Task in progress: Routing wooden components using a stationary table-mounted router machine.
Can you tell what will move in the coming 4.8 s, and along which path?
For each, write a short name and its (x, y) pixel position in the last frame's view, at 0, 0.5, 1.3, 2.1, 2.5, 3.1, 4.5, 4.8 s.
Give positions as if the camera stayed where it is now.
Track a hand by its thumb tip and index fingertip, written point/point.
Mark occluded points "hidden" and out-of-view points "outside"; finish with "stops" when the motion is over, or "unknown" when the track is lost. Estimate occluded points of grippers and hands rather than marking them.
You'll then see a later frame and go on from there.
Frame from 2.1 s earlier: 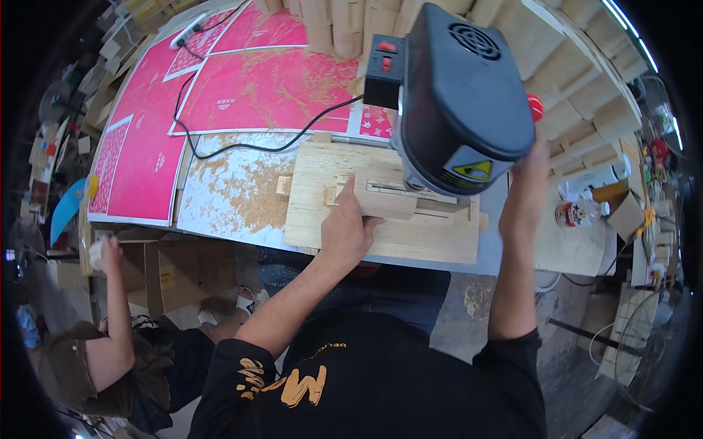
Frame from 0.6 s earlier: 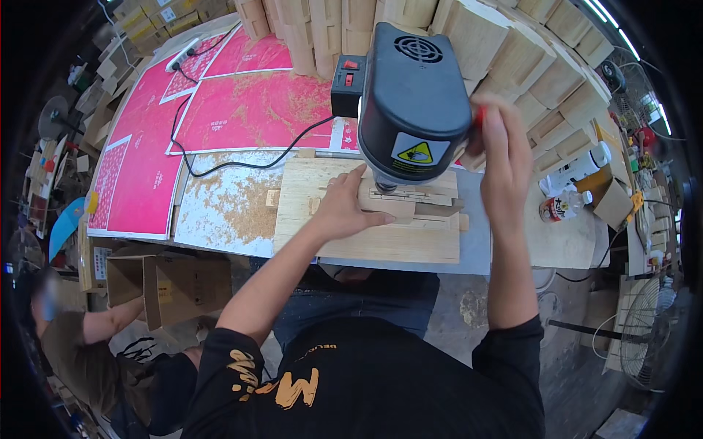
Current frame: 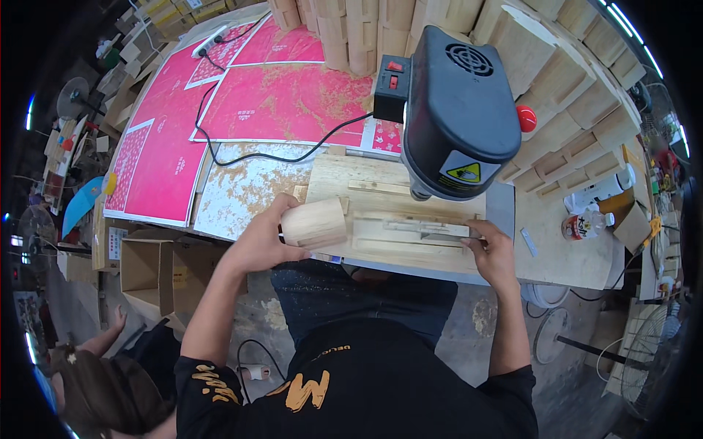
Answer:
rounded slotted wooden block: (315, 223) (360, 215) (392, 205) (395, 204) (414, 210) (416, 215) (369, 214) (404, 213)
machine lever with red ball knob: (525, 119) (525, 119) (525, 119) (462, 234) (515, 179) (517, 114) (530, 118) (530, 118)
sliding wooden jig with narrow arm: (423, 232) (425, 222) (444, 216) (436, 219) (456, 217) (458, 214) (428, 220) (447, 217)
left hand: (306, 258)/(304, 209) (344, 241)/(349, 209) (395, 230)/(363, 180) (389, 226)/(357, 180) (405, 230)/(375, 183) (396, 236)/(383, 182) (347, 224)/(357, 199) (391, 240)/(377, 193)
right hand: (464, 241)/(464, 224) (469, 230)/(471, 212) (461, 228)/(468, 202) (458, 237)/(460, 226) (521, 177)/(499, 166) (539, 144)/(510, 113) (469, 233)/(472, 217) (458, 223)/(464, 203)

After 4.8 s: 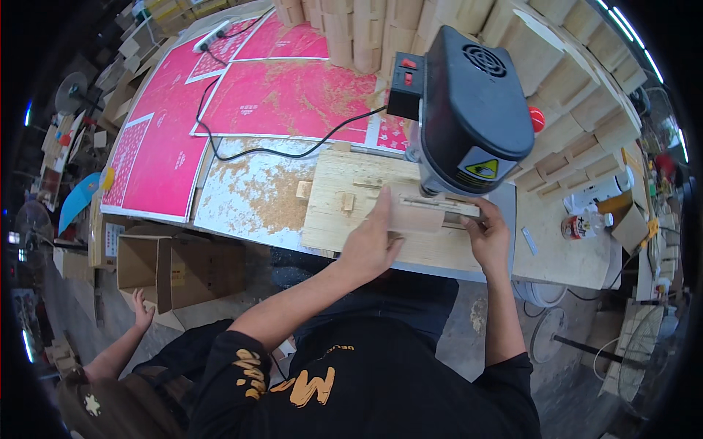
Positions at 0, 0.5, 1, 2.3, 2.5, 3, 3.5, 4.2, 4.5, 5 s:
rounded slotted wooden block: (415, 210) (404, 203) (408, 203) (403, 215) (270, 175) (169, 163) (169, 163) (169, 163) (169, 163) hidden
rounded slotted wooden block: hidden hidden hidden outside outside outside outside (381, 211) (406, 208) (405, 204)
machine lever with red ball knob: (535, 120) (535, 120) (477, 225) (539, 122) stops
sliding wooden jig with narrow arm: (453, 216) (447, 215) (449, 214) (447, 226) (430, 217) (421, 224) (387, 223) (428, 226) (445, 216) (446, 217)
left hand: (397, 237)/(385, 190) (396, 229)/(368, 177) (397, 226)/(367, 176) (394, 238)/(388, 186) (268, 199)/(250, 158) (280, 34)/(249, 18) outside (365, 235)/(382, 206) (405, 235)/(380, 181) (403, 230)/(369, 175)
right hand: (463, 222)/(469, 202) (488, 200)/(491, 175) (465, 230)/(467, 226) (466, 228)/(471, 199) (476, 228)/(486, 226) (474, 239)/(477, 231) (468, 248)/(470, 229) (464, 236)/(465, 219) (456, 226)/(462, 208) (488, 197)/(492, 175)

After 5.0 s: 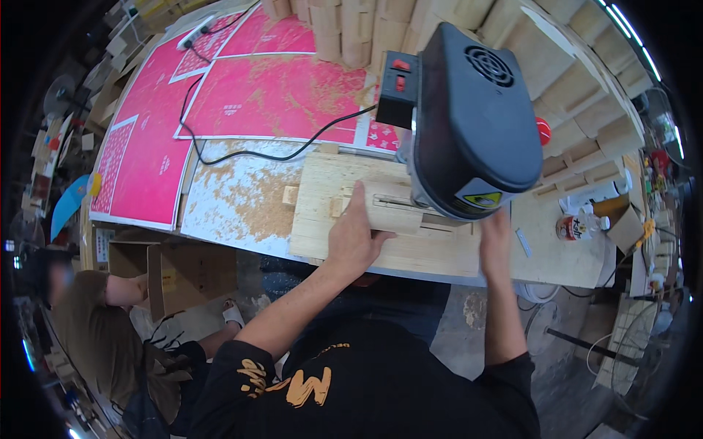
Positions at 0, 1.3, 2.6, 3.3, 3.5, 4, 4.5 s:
rounded slotted wooden block: (394, 209) (414, 214) (359, 220) (397, 209) (392, 208) (391, 211) (416, 217)
machine lever with red ball knob: (543, 132) (465, 247) (546, 131) (546, 131) (537, 125) (469, 245) (469, 255)
sliding wooden jig with narrow arm: (437, 222) (449, 226) (421, 231) (440, 222) (436, 221) (435, 223) (450, 226)
left hand: (392, 234)/(356, 180) (407, 238)/(383, 180) (334, 235)/(352, 211) (389, 233)/(357, 184) (385, 231)/(353, 183) (384, 232)/(351, 183) (404, 237)/(380, 184)
right hand: (481, 202)/(486, 178) (454, 237)/(455, 238) (467, 238)/(468, 222) (459, 228)/(463, 208) (548, 154)/(526, 128) (458, 240)/(458, 233) (458, 242)/(462, 240)

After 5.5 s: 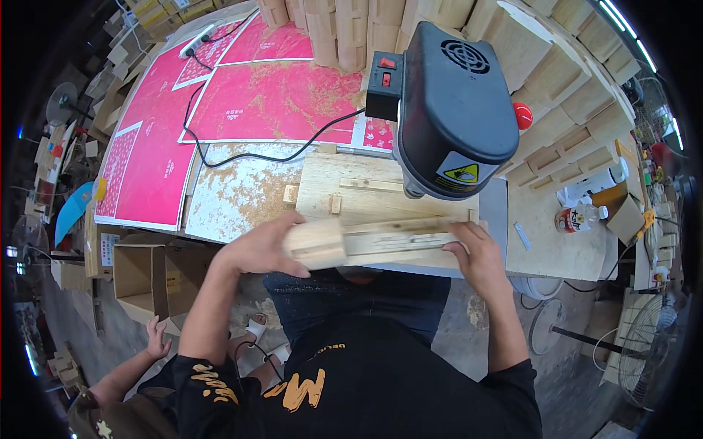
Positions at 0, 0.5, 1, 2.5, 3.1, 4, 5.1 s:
rounded slotted wooden block: (316, 244) (360, 223) (391, 205) (410, 207) (276, 193) (185, 192) (185, 192)
rounded slotted wooden block: (324, 8) (324, 8) (324, 8) (324, 8) (324, 8) outside (314, 50)
machine lever with red ball knob: (522, 116) (522, 116) (522, 116) (510, 223) (522, 116) stops
sliding wooden jig with narrow arm: (404, 241) (416, 229) (434, 214) (452, 218) (417, 217) (375, 215) (374, 221)
left hand: (305, 273)/(304, 221) (338, 251)/(354, 217) (388, 228)/(352, 176) (401, 229)/(383, 173) (282, 221)/(264, 176) (316, 6)/(295, 0) (277, 118)/(272, 72)
right hand: (446, 246)/(448, 229) (447, 231)/(451, 215) (440, 216)/(453, 196) (480, 206)/(484, 188) (459, 228)/(464, 214) (457, 238)/(459, 217) (460, 240)/(460, 223)

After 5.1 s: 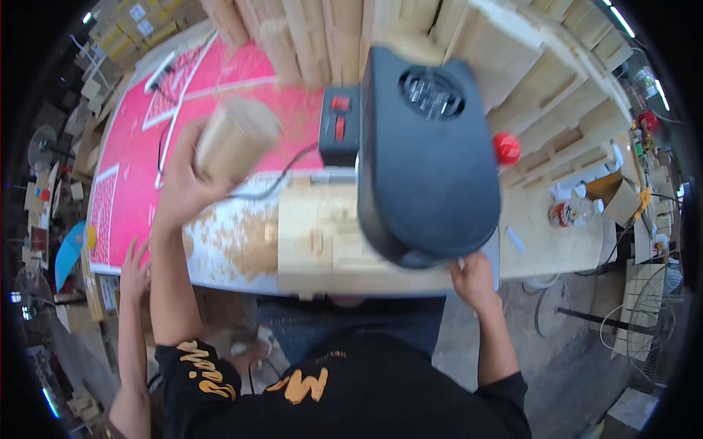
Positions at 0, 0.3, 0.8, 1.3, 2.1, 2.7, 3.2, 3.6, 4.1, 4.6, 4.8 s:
rounded slotted wooden block: (236, 139) (324, 282) (343, 267) (371, 249) (366, 245) (388, 245) (388, 241) (313, 276) (339, 254) (370, 241) (369, 240)
machine lever with red ball knob: (505, 148) (505, 148) (505, 148) (505, 148) (462, 284) (490, 243) (494, 152) (505, 154) stops
sliding wooden jig with narrow arm: (357, 252) (401, 261) (407, 253) (423, 239) (417, 247) (437, 243) (436, 234) (404, 257) (403, 244) (419, 238) (419, 242)
left hand: (237, 174)/(224, 120) (318, 297)/(318, 244) (335, 281)/(345, 231) (373, 266)/(340, 228) (360, 259)/(328, 229) (377, 258)/(350, 225) (381, 254)/(358, 195) (311, 297)/(307, 248) (327, 273)/(334, 244) (369, 258)/(329, 215) (365, 259)/(326, 216)
right hand: (447, 261)/(446, 244) (440, 261)/(440, 245) (443, 257)/(444, 240) (438, 241)/(448, 217) (458, 274)/(457, 261) (489, 225)/(473, 224) (495, 165)/(483, 139) (446, 259)/(444, 243) (442, 248)/(440, 232) (427, 241)/(432, 215) (474, 204)/(468, 166)

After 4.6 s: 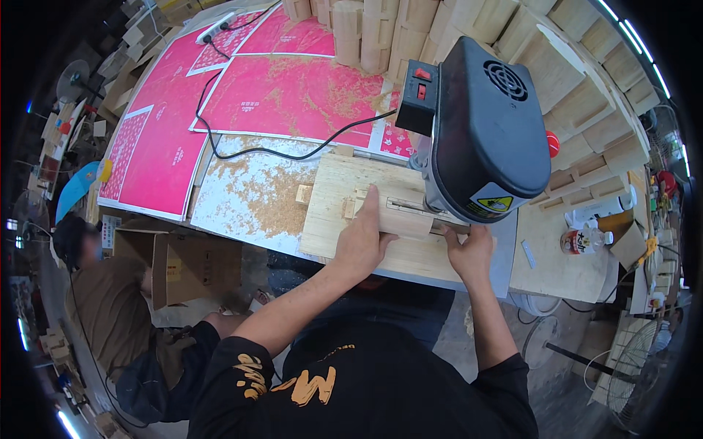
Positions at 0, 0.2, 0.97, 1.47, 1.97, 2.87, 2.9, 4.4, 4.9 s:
rounded slotted wooden block: (405, 212) (402, 211) (415, 218) (419, 222) (340, 237) (404, 214) (403, 214) (421, 219) (392, 226)
machine lever with red ball knob: (551, 144) (551, 144) (540, 156) (490, 253) (551, 145) (551, 145) (551, 145) (481, 253) (536, 154)
sliding wooden jig with narrow arm: (446, 225) (446, 228) (459, 227) (456, 232) (423, 240) (441, 229) (441, 229) (457, 230) (443, 235)
left hand: (394, 236)/(367, 183) (389, 236)/(363, 184) (398, 239)/(376, 188) (410, 235)/(399, 175) (329, 261)/(333, 214) (400, 236)/(372, 184) (396, 236)/(369, 184) (408, 234)/(390, 178) (376, 246)/(371, 193)
right hand: (451, 231)/(461, 207) (509, 193)/(506, 162) (540, 162)/(527, 155) (470, 244)/(478, 237) (461, 246)/(461, 230) (450, 234)/(461, 211) (449, 234)/(461, 210) (473, 243)/(476, 236) (456, 244)/(465, 227)

